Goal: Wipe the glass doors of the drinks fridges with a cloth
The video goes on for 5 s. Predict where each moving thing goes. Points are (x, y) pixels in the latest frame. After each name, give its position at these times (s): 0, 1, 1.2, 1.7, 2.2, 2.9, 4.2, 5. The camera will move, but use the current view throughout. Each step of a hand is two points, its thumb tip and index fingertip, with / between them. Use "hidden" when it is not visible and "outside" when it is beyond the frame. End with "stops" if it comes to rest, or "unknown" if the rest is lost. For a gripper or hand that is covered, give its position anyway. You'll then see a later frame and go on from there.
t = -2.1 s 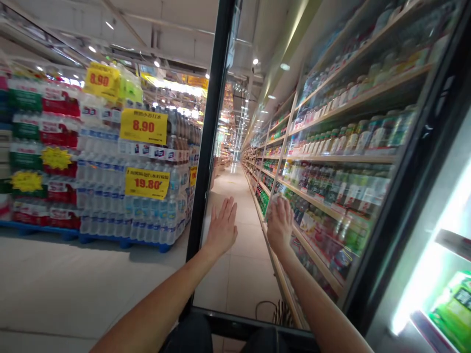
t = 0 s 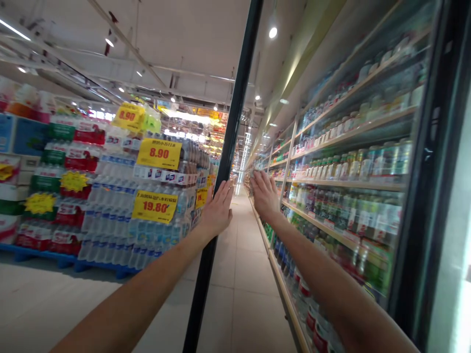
small grey-white cloth: (257, 180) (239, 177) (252, 158) (274, 169) (308, 178) (364, 191) (346, 153) (319, 148)
left hand: (229, 209)/(234, 188) (229, 185)/(230, 166) (231, 184)/(234, 164) (250, 187)/(255, 168) (274, 191)/(272, 172) (278, 190)/(273, 169) (266, 183)/(260, 166) (257, 162)/(254, 145)
right hand: (255, 194)/(248, 182) (241, 185)/(232, 175) (249, 171)/(242, 160) (273, 177)/(268, 165) (307, 188)/(302, 176) (357, 197)/(357, 183) (346, 166)/(342, 152) (315, 157)/(315, 143)

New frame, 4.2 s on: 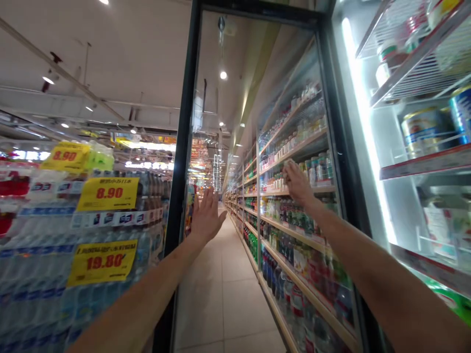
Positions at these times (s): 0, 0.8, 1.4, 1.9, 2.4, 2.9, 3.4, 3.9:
small grey-white cloth: (288, 169) (265, 168) (228, 173) (202, 167) (224, 156) (239, 164) (251, 172) (258, 179)
left hand: (224, 209)/(217, 193) (212, 190)/(207, 174) (195, 186)/(192, 169) (181, 188)/(179, 171) (182, 185)/(183, 168) (201, 186)/(199, 170) (214, 194)/(209, 178) (225, 199)/(216, 181)
right hand: (291, 180)/(286, 168) (264, 176)/(261, 165) (227, 182)/(225, 168) (198, 177)/(194, 165) (216, 168)/(214, 156) (229, 175)/(227, 163) (246, 182)/(245, 171) (256, 187)/(253, 176)

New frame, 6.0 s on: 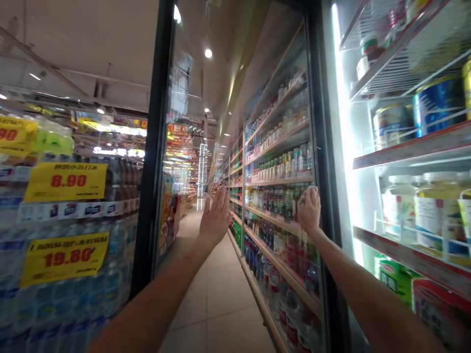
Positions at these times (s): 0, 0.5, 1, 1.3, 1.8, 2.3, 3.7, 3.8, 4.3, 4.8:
small grey-white cloth: (310, 195) (276, 189) (224, 207) (244, 184) (217, 193) (220, 193) (213, 194) (200, 182) (206, 188) (226, 222)
right hand: (301, 202)/(302, 190) (272, 198)/(270, 185) (231, 210)/(225, 197) (236, 197)/(234, 183) (216, 204)/(216, 185) (246, 209)/(247, 193) (257, 215)/(259, 196) stops

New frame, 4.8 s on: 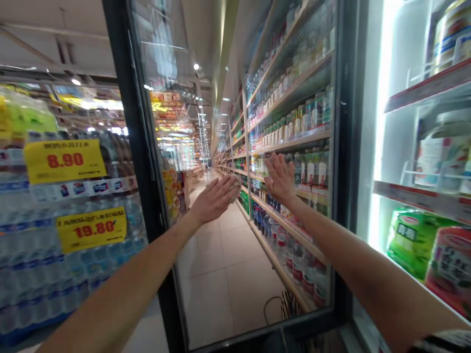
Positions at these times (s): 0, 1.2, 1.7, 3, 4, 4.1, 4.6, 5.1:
small grey-white cloth: (233, 186) (229, 182) (225, 163) (227, 171) (196, 168) (186, 163) (213, 162) (253, 171)
left hand: (222, 192)/(232, 176) (227, 192)/(234, 178) (235, 182)/(237, 166) (225, 181)/(229, 166) (206, 181)/(205, 165) (200, 176)/(195, 159) (219, 176)/(217, 159) (247, 176)/(252, 162)

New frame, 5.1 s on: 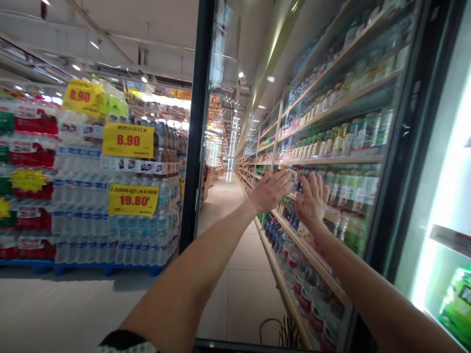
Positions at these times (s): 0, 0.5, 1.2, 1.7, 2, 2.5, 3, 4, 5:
small grey-white cloth: (288, 180) (275, 189) (274, 177) (280, 176) (273, 163) (233, 161) (230, 159) (279, 174) (292, 153)
left hand: (280, 184)/(288, 171) (269, 195)/(279, 186) (269, 184)/(278, 173) (277, 184)/(286, 173) (270, 173)/(277, 161) (237, 169)/(237, 153) (240, 178)/(243, 163) (275, 183)/(279, 167) (248, 182)/(241, 158)
right hand: (297, 193)/(301, 177) (296, 193)/(301, 177) (297, 193)/(301, 177) (297, 193)/(301, 176) (296, 193)/(301, 176) (297, 193)/(301, 176) (297, 193)/(301, 177) (297, 192)/(300, 177) (288, 164)/(287, 156)

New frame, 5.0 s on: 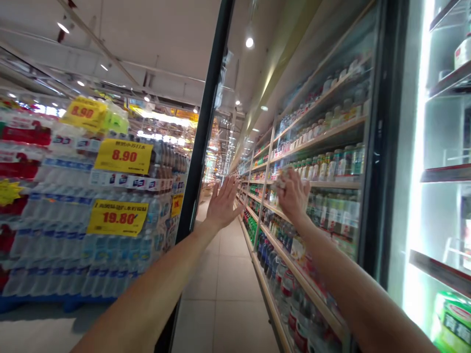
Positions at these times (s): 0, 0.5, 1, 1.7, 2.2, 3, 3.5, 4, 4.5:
small grey-white cloth: (285, 179) (278, 192) (284, 195) (333, 209) (346, 219) (325, 228) (315, 217) (323, 222) (324, 233)
left hand: (244, 205)/(239, 182) (247, 203)/(239, 182) (247, 204)/(239, 184) (265, 234)/(268, 217) (278, 243)/(278, 222) (267, 245)/(267, 225) (250, 244)/(251, 224) (251, 246)/(250, 225) (253, 246)/(251, 225)
right hand: (281, 189)/(280, 181) (277, 201)/(274, 190) (283, 207)/(281, 196) (318, 220)/(322, 203) (328, 227)/(332, 213) (313, 235)/(316, 220) (300, 227)/(302, 211) (305, 229)/(310, 213) (310, 243)/(314, 227)

